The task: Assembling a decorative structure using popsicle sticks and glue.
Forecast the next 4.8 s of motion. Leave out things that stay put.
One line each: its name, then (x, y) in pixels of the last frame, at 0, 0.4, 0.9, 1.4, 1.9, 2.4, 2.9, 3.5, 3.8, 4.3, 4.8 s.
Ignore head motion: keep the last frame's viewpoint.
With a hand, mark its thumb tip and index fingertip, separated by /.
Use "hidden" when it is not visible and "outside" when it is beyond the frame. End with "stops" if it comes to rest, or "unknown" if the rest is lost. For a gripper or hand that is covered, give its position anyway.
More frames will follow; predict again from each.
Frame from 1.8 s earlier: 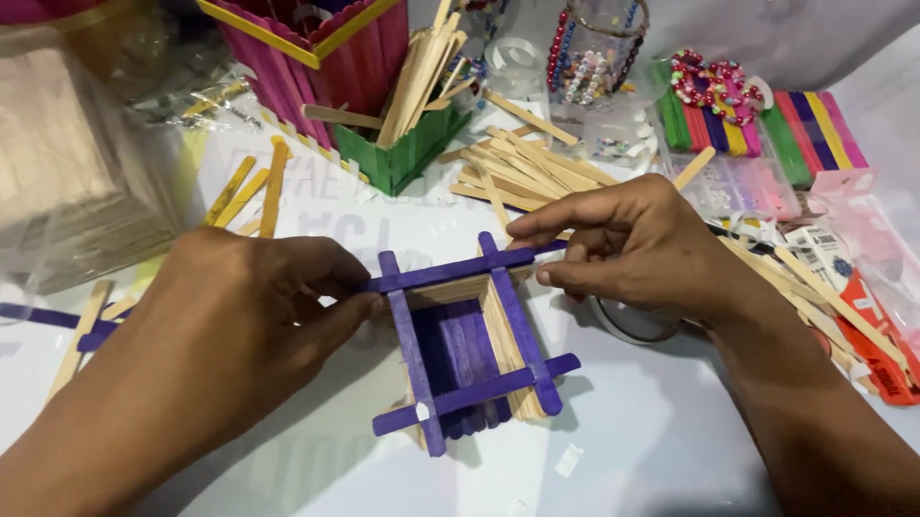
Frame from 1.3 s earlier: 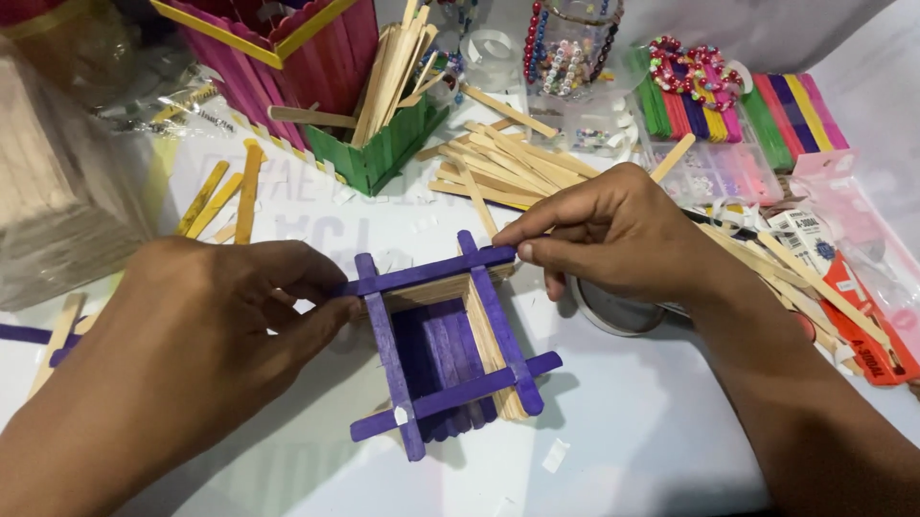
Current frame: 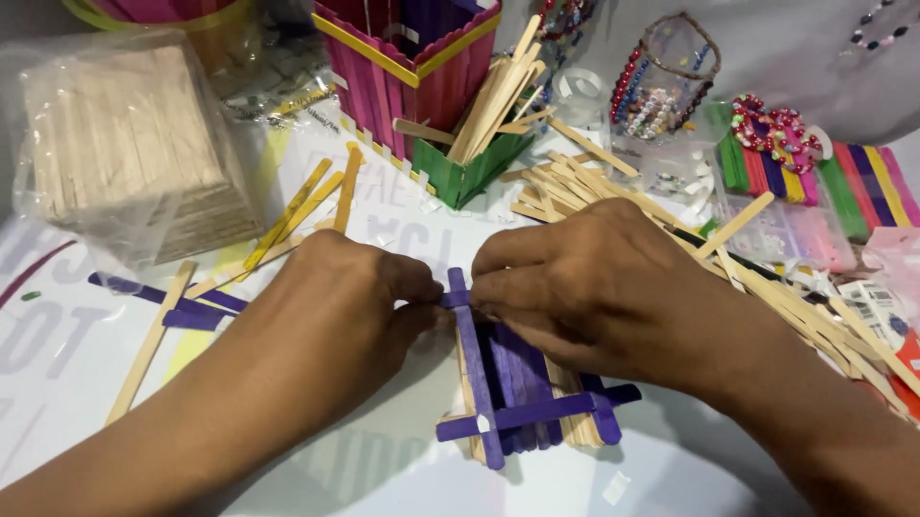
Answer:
square wood and purple popsicle stick box: (529, 371) (529, 371) (529, 371) (529, 371) (529, 371) (521, 359) (520, 294) (518, 288) (515, 284) (495, 316) (500, 318)
purple popsicle stick: (463, 297) (458, 297) (513, 291) (517, 289) (519, 291) (510, 284) (531, 252) (533, 256) (530, 255) (467, 258) (476, 255)
purple popsicle stick: hidden hidden hidden hidden hidden hidden hidden hidden hidden (607, 273) (600, 228)
left hand: (430, 313)/(428, 319) (442, 311)/(437, 312) (449, 311)/(454, 306) (469, 284)/(444, 325) (480, 286)/(438, 300) (432, 320)/(428, 321) (427, 250)/(435, 233) (431, 245)/(436, 230) (422, 239)/(437, 225) (387, 353)/(347, 337) (438, 328)/(448, 295)
right hand: (494, 303)/(475, 298) (489, 297)/(466, 294) (563, 296)/(593, 301) (563, 280)/(574, 276) (568, 283)/(599, 263) (579, 311)/(557, 311) (583, 249)/(592, 230) (587, 251)/(601, 231) (587, 245)/(603, 236) (596, 261)/(590, 252) (612, 240)/(605, 242)

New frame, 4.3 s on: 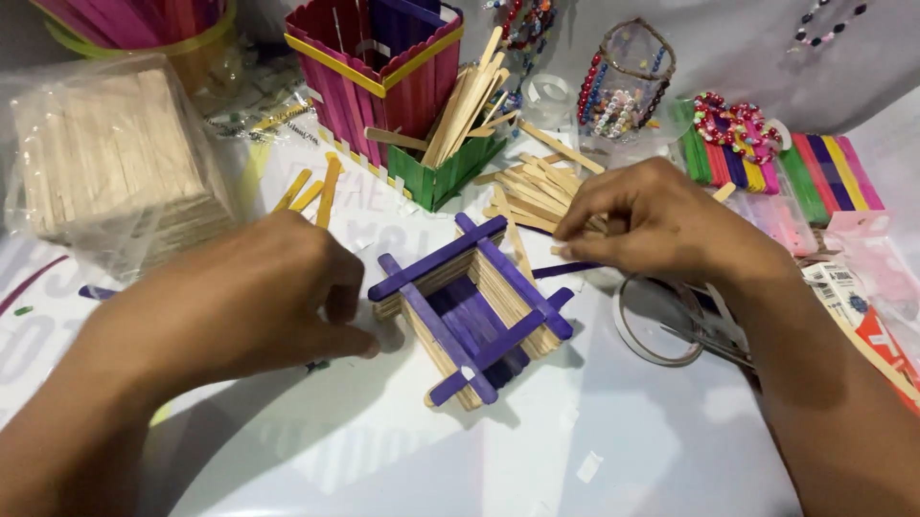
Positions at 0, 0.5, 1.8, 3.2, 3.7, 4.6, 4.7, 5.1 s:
square wood and purple popsicle stick box: (471, 313) (475, 315) (392, 390) (419, 363) (457, 378) (457, 378) (473, 367) (503, 357)
purple popsicle stick: (438, 258) (445, 255) (338, 426) (403, 406) (450, 424) (450, 424) (473, 415) (509, 400)
purple popsicle stick: (575, 267) (564, 224) (544, 300) (497, 211) (461, 253) (476, 296) (485, 293) (497, 282)
left hand: (365, 351)/(326, 339) (409, 324)/(418, 292) (417, 285)/(442, 205) (368, 283)/(307, 290) (370, 325)/(391, 237) (390, 299)/(353, 315) (408, 302)/(379, 311) (410, 304)/(416, 294)
right hand: (564, 256)/(558, 248) (576, 235)/(569, 237) (519, 275)/(509, 270) (566, 241)/(565, 228) (533, 292)/(522, 274) (535, 330)/(525, 291) (541, 314)/(528, 282) (559, 303)/(548, 269)

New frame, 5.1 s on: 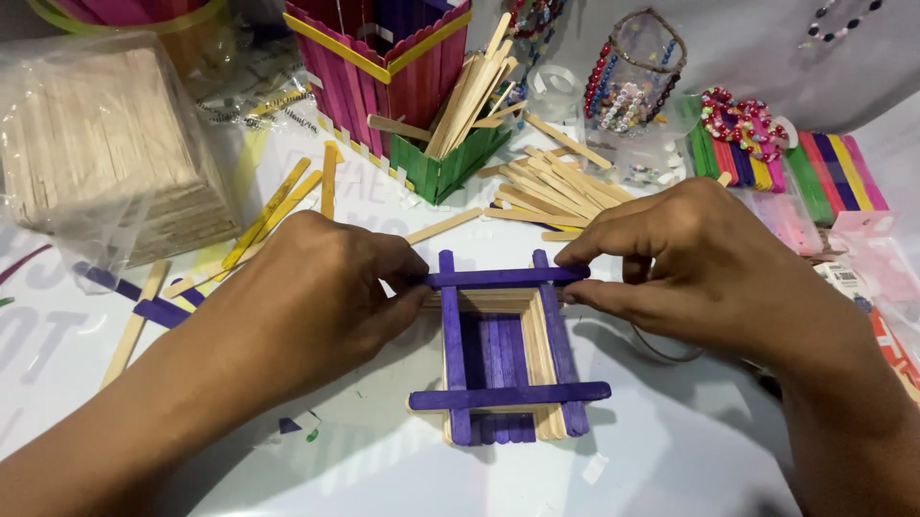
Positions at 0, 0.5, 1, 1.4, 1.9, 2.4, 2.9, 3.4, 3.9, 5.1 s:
right hand: (569, 300)/(559, 265) (568, 298)/(562, 273) (570, 298)/(559, 269) (566, 296)/(553, 267) (606, 304)/(580, 258) (589, 296)/(570, 276) (586, 288)/(568, 277) (585, 287)/(572, 279) (585, 293)/(572, 279) (585, 298)/(567, 271)

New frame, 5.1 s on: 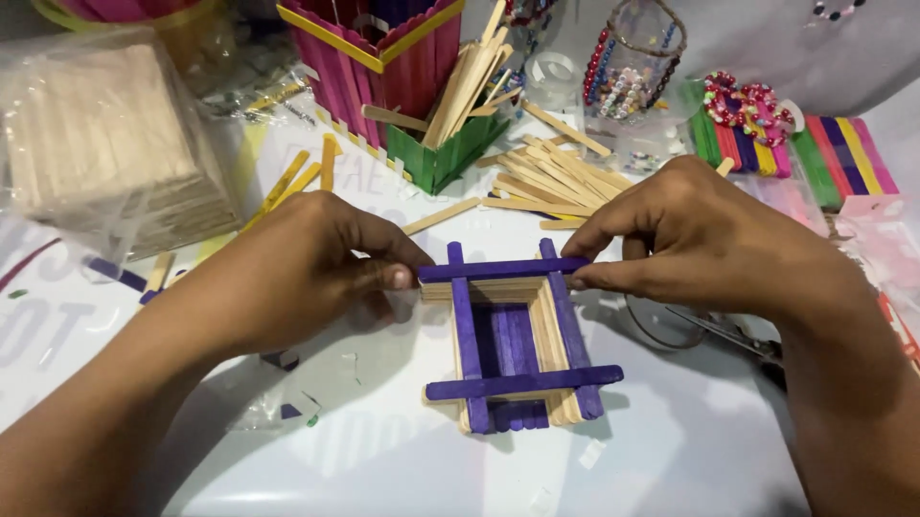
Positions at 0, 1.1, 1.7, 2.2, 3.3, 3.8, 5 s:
square wood and purple popsicle stick box: (515, 340) (515, 340) (515, 340) (514, 344) (527, 320) (494, 227) (479, 305)
purple popsicle stick: (523, 382) (523, 382) (523, 382) (521, 383) (539, 299) (478, 197) (429, 308)
purple popsicle stick: (503, 269) (490, 273) (505, 272) (501, 269) (500, 230) (536, 161) (542, 301)
left hand: (407, 277)/(430, 283) (464, 319)/(471, 271) (454, 331)/(446, 271) (427, 307)/(433, 300) (442, 275)/(379, 295) (344, 128)/(406, 213) (385, 248)/(416, 201)
right hand: (581, 286)/(564, 260) (513, 289)/(499, 286) (568, 276)/(560, 276) (569, 289)/(563, 284) (575, 256)/(559, 244) (573, 206)/(598, 215) (563, 237)/(552, 212)

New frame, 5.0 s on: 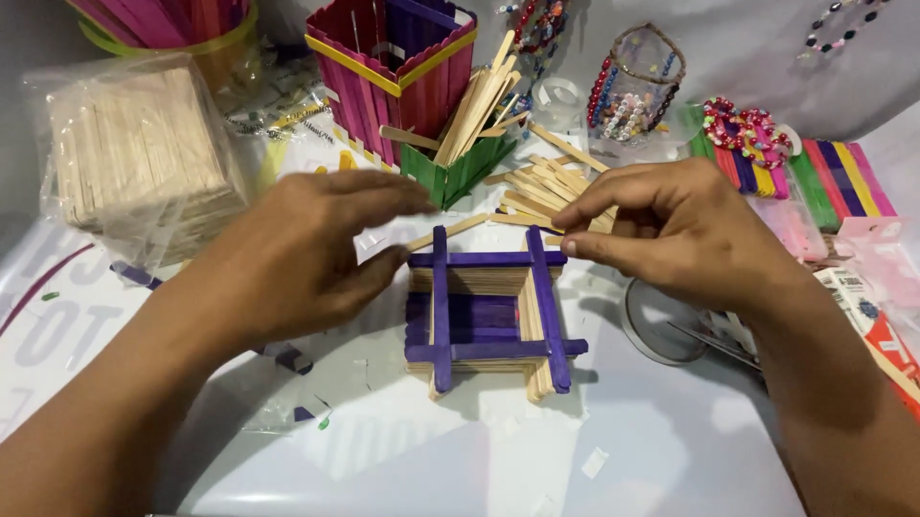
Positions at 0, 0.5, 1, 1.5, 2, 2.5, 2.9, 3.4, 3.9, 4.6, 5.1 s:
square wood and purple popsicle stick box: (489, 313) (489, 313) (489, 313) (489, 313) (491, 309) (480, 230) (477, 239) (499, 191) (514, 224) (512, 242) (508, 247)
purple popsicle stick: (441, 309) (441, 309) (441, 309) (441, 309) (443, 305) (430, 244) (435, 264) hidden hidden hidden hidden
purple popsicle stick: (548, 309) (548, 309) (548, 309) (548, 309) (549, 306) (539, 246) (545, 254) hidden hidden hidden hidden
left hand: (400, 257)/(430, 213) (459, 366)/(452, 293) (470, 396)/(434, 299) (462, 356)/(442, 296) (419, 304)/(422, 267) (403, 200)/(408, 178) (445, 274)/(399, 92) (444, 264)/(423, 156) (469, 303)/(445, 159) (462, 315)/(445, 198) (463, 321)/(447, 205)
right hand: (568, 249)/(558, 226) (556, 356)/(520, 292) (554, 381)/(568, 335) (565, 342)/(567, 329) (561, 296)/(546, 246) (570, 210)/(571, 191) (559, 216)/(572, 194) (558, 266)/(545, 154) (554, 280)/(558, 160) (536, 304)/(553, 182) (532, 305)/(544, 185)

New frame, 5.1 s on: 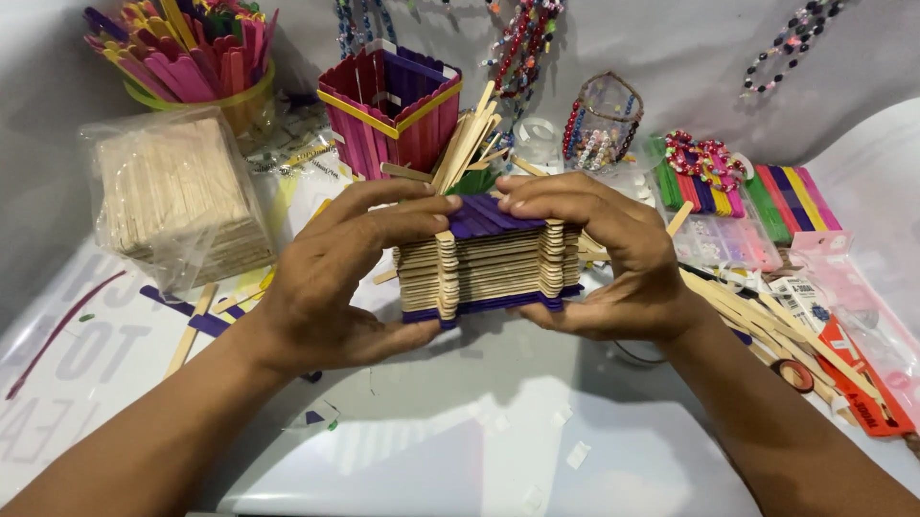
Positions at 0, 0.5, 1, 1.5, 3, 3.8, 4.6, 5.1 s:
square wood and purple popsicle stick box: (489, 258) (492, 268) (484, 273) (477, 268) (504, 271) (489, 283) (486, 302) (488, 302)
left hand: (453, 320)/(438, 226) (458, 331)/(433, 238) (454, 332)/(442, 229) (450, 318)/(432, 223) (453, 331)/(444, 229) (467, 321)/(436, 239) (465, 315)/(435, 245) (473, 324)/(443, 249)
right hand: (511, 307)/(516, 208) (513, 314)/(515, 215) (512, 310)/(522, 222) (554, 330)/(521, 203) (536, 313)/(545, 214) (508, 321)/(485, 301) (531, 282)/(497, 264) (527, 311)/(515, 311)

